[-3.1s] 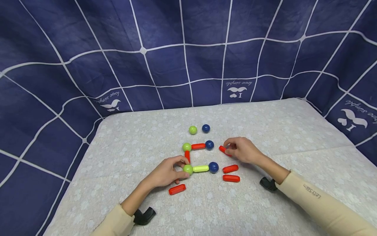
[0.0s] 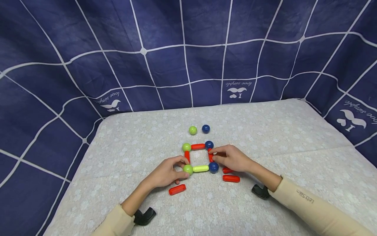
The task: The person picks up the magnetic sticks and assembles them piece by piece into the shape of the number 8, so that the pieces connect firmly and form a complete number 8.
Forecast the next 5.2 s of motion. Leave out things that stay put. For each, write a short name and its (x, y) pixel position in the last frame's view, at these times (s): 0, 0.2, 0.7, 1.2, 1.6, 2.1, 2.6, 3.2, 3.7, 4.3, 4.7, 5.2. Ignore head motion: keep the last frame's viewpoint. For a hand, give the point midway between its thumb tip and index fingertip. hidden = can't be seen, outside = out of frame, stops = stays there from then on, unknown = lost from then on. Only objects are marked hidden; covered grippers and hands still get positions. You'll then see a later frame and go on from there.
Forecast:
red magnetic stick: (177, 189) (177, 189) (177, 189) (177, 189) (177, 189) (178, 189) (178, 185) (187, 183) stops
left hand: (187, 174) (187, 173) (187, 173) (187, 174) (184, 175) (177, 191) (177, 185) (182, 185) (185, 187) (184, 184) (182, 145) (190, 127)
right hand: (210, 158) (211, 160) (211, 170) stops

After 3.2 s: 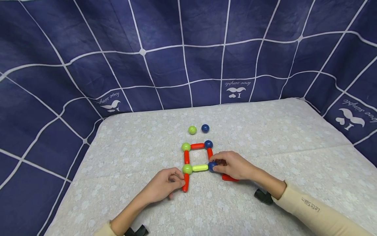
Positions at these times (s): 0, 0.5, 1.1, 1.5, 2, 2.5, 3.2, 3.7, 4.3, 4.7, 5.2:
green magnetic ball: (193, 130) (193, 130) (193, 130) (193, 130) (193, 130) (193, 130) (193, 131) (182, 142) (182, 195) (185, 198) (189, 198)
left hand: (182, 184) (185, 186) (184, 183) (181, 145) (189, 127) (190, 130) (191, 130) (180, 143) (179, 193) (183, 201) (187, 203)

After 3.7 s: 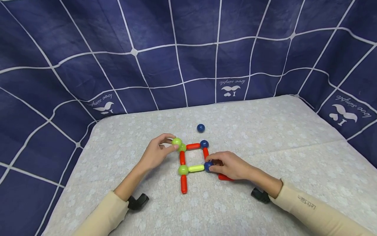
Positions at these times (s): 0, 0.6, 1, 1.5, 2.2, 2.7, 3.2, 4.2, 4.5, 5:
green magnetic ball: (177, 143) (177, 197) (181, 201) (185, 200) stops
left hand: (175, 144) (175, 195) (179, 203) (183, 205) stops
right hand: (206, 169) (206, 169) (205, 170) (205, 170) (206, 170) (206, 170) (210, 169) (223, 179) (224, 180) (217, 184)

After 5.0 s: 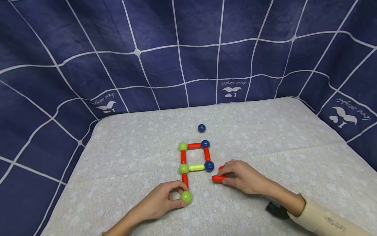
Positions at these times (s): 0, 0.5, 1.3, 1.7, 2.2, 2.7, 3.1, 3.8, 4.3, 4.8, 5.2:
red magnetic stick: (220, 180) (208, 188) (202, 194) stops
blue magnetic ball: (201, 128) (201, 128) (201, 128) (201, 128) (201, 128) (201, 128) (201, 128) (201, 127) (203, 127) (207, 140) (213, 171)
right hand: (217, 183) (205, 192) (198, 200) (198, 200) (198, 199) (207, 146) (203, 128) (199, 127) (201, 126) (205, 142) (211, 175)

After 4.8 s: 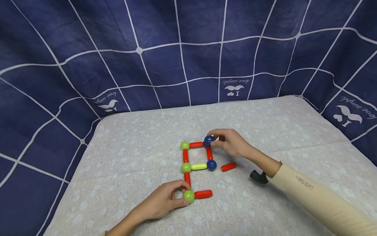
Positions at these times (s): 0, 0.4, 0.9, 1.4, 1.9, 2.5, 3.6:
blue magnetic ball: (209, 140) (215, 171) (218, 187) (217, 190) stops
red magnetic stick: (229, 167) (229, 167) (229, 167) (229, 167) (229, 167) (228, 167) (218, 176)
right hand: (208, 142) (213, 174) (216, 191) (215, 196) (215, 191) (223, 170) (216, 182)

